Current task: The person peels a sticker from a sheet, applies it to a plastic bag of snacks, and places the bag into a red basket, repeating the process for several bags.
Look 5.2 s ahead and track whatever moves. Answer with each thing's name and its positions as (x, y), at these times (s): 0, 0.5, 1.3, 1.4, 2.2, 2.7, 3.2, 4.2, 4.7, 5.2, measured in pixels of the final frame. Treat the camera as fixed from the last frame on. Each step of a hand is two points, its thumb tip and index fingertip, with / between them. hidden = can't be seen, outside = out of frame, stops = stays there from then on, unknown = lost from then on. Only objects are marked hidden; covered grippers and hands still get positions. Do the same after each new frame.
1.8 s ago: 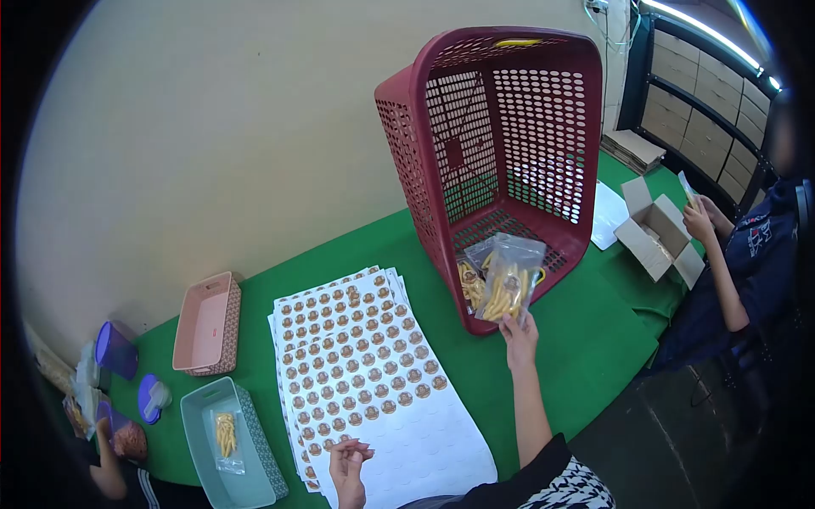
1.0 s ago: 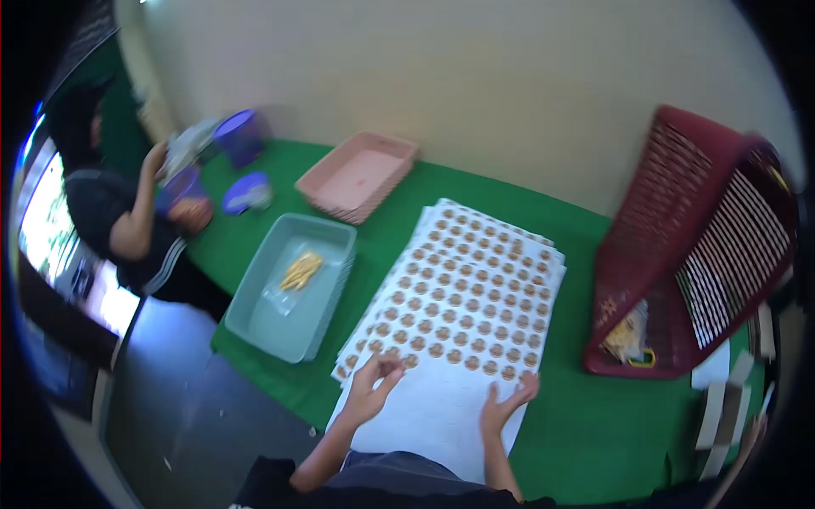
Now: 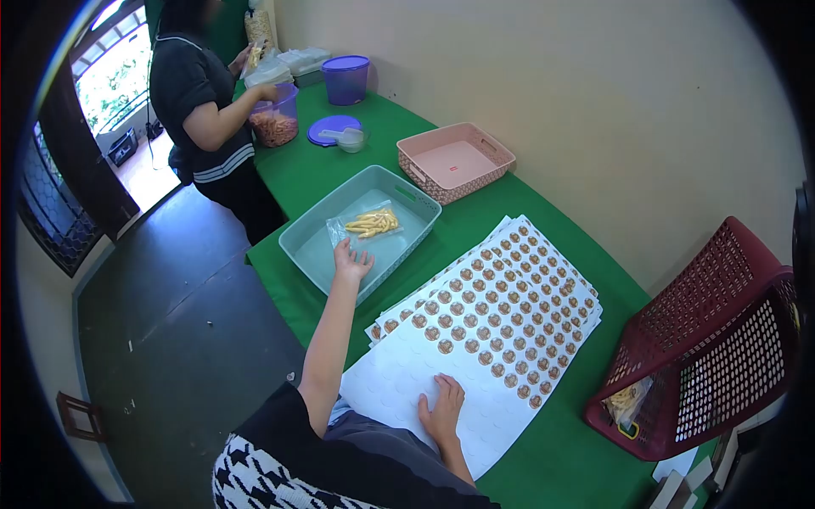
clear bag of yellow snacks: (367, 225) (367, 220) (390, 314) (387, 311) (366, 298) (378, 294) (459, 371) (470, 420) (471, 418) (472, 410)
round brown logo sticker: (446, 346) (446, 346) (446, 346) (446, 346) (444, 346) (439, 356) (517, 386) (467, 431) (472, 426) (466, 421)
left hand: (348, 237)/(349, 243) (339, 224)/(345, 229) (380, 314)/(356, 252) (374, 307)/(335, 240) (342, 261)/(373, 258) (349, 271)/(378, 265) (448, 359)/(458, 351) (459, 443)/(476, 407) (464, 435)/(477, 405) (465, 430)/(475, 398)
right hand: (424, 398)/(438, 379) (424, 398)/(436, 381) (450, 360)/(452, 356) (452, 348)/(454, 346) (452, 341)/(454, 342) (443, 360)/(446, 359) (531, 379)/(542, 374) (481, 428)/(490, 416) (485, 421)/(495, 409) (489, 424)/(545, 404)

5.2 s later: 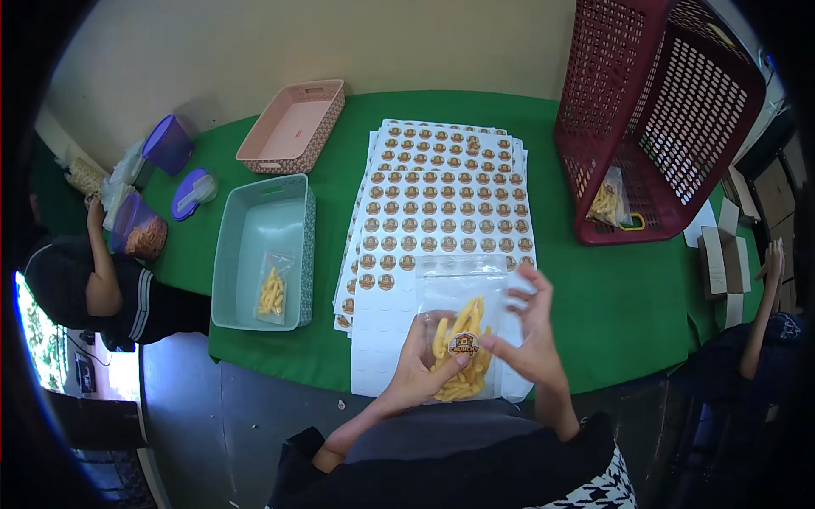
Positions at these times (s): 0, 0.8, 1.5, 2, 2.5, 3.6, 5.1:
clear bag of yellow snacks: (460, 331) (479, 354) (409, 369) (393, 357) (379, 364) (346, 342) (348, 350)
round brown logo sticker: (463, 345) (479, 369) (414, 373) hidden hidden (343, 359) hidden
left hand: (468, 355)/(453, 318) (476, 377)/(464, 348) (408, 370)/(392, 379) (388, 362)/(381, 362) (379, 365)/(375, 362) (348, 344)/(351, 337) (350, 341)/(351, 337)
right hand: (482, 336)/(524, 272) (483, 366)/(479, 359) (419, 364)/(430, 383) (400, 358)/(405, 373) (380, 370)/(392, 364) (349, 349)/(358, 343) (362, 337)/(364, 336)

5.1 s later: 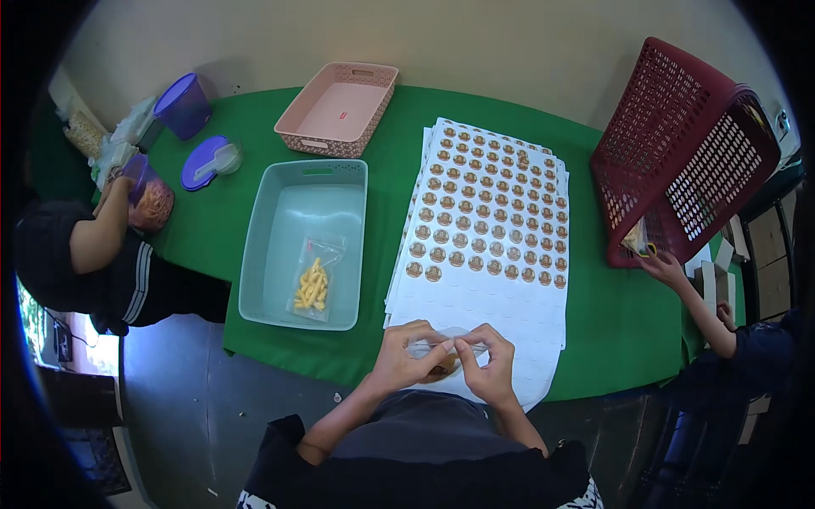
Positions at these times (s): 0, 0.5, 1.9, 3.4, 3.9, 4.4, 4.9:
clear bag of yellow snacks: (442, 356) (445, 340) (466, 395) (581, 322) (601, 331) (618, 340) (610, 355)
round brown logo sticker: hidden hidden hidden (559, 334) (576, 340) (590, 347) (581, 358)
left hand: (448, 348)/(445, 344) (431, 332)/(428, 328) (459, 365)/(457, 365) (565, 360)/(544, 318) (572, 343)/(562, 332) (592, 352)/(583, 340) (582, 358)/(577, 341)
right hand: (458, 344)/(458, 342) (471, 341)/(469, 338) (472, 362)/(468, 359) (572, 355)/(563, 335) (581, 348)/(573, 333) (593, 353)/(589, 345) (585, 358)/(569, 353)

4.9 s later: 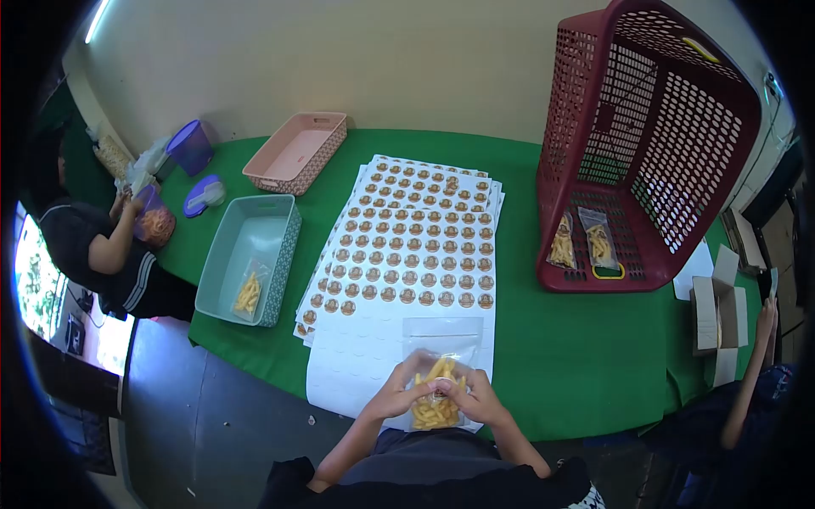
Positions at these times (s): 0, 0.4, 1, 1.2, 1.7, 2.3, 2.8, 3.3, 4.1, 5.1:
clear bag of yellow snacks: (438, 378) (429, 380) (451, 377) (466, 369) (436, 349) (606, 283) (589, 243) (582, 246) stops
round brown logo sticker: (442, 384) (432, 394) (451, 392) (461, 385) (434, 364) hidden hidden hidden hidden hidden
left hand: (437, 383)/(440, 364) (408, 355)/(413, 351) (440, 370)/(443, 371) (460, 390)/(451, 380) (437, 368)/(432, 357) (471, 414)/(454, 365) (470, 412)/(455, 364) (467, 408)/(454, 361) (398, 371)/(400, 366) (350, 315)/(345, 309)
right hand: (441, 383)/(433, 377) (429, 392)/(435, 391) (473, 362)/(466, 374) (505, 346)/(493, 350) (446, 394)/(453, 364) (601, 314)/(605, 311) (595, 265)/(599, 262) (517, 311)/(531, 290) (366, 321)/(359, 312) (367, 321)/(356, 309)

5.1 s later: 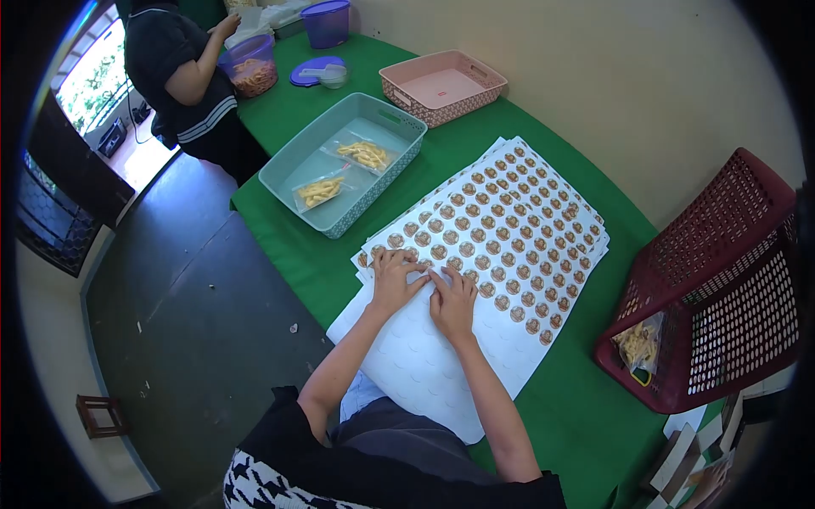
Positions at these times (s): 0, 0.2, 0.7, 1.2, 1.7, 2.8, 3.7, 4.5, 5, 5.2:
clear bag of yellow snacks: (322, 191) (322, 191) (322, 191) (322, 191) (328, 188) (520, 382) stops
round brown logo sticker: (424, 266) (424, 265) (430, 272) (445, 286) (445, 281) (586, 384) (535, 401) (530, 400) (520, 394) (523, 398)
left hand: (425, 277)/(423, 268) (425, 270)/(422, 268) (426, 280)/(425, 277) (412, 258)/(410, 248) (330, 202)/(330, 176) (523, 384)/(530, 360) (527, 411)/(532, 366) stops
right hand: (438, 293)/(435, 275) (440, 291)/(440, 272) (443, 289)/(439, 287) (450, 291)/(451, 295) (449, 286)/(452, 291) (606, 394)/(596, 387) (555, 405)/(552, 401) (549, 405)/(547, 402) (548, 401)/(575, 388) (546, 409)/(586, 377)

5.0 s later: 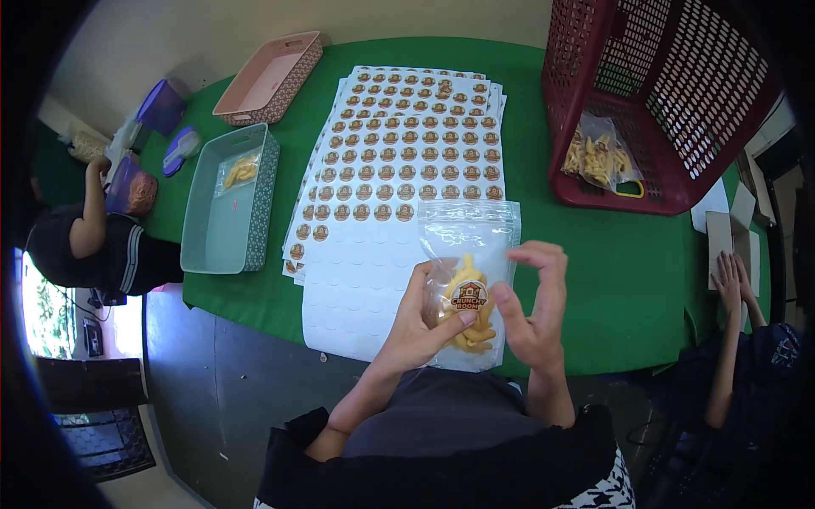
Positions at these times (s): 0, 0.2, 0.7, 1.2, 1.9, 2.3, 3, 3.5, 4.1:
round brown logo sticker: (469, 296) (470, 300) (482, 302) (475, 302) (470, 307) (470, 307) (463, 315) stops
left hand: (473, 313)/(454, 262) (473, 314)/(450, 263) (483, 320)/(457, 263) (480, 321)/(454, 265) (475, 320)/(453, 270) (461, 307)/(449, 271) (457, 305)/(452, 272) (456, 306)/(453, 280) (457, 309)/(454, 280)
right hand: (491, 289)/(514, 256) (494, 300)/(526, 235) (484, 316)/(484, 259) (476, 307)/(483, 259) (479, 295)/(481, 257) (477, 308)/(478, 262) (469, 316)/(474, 274) (468, 311)/(472, 274) (474, 312)/(475, 270)

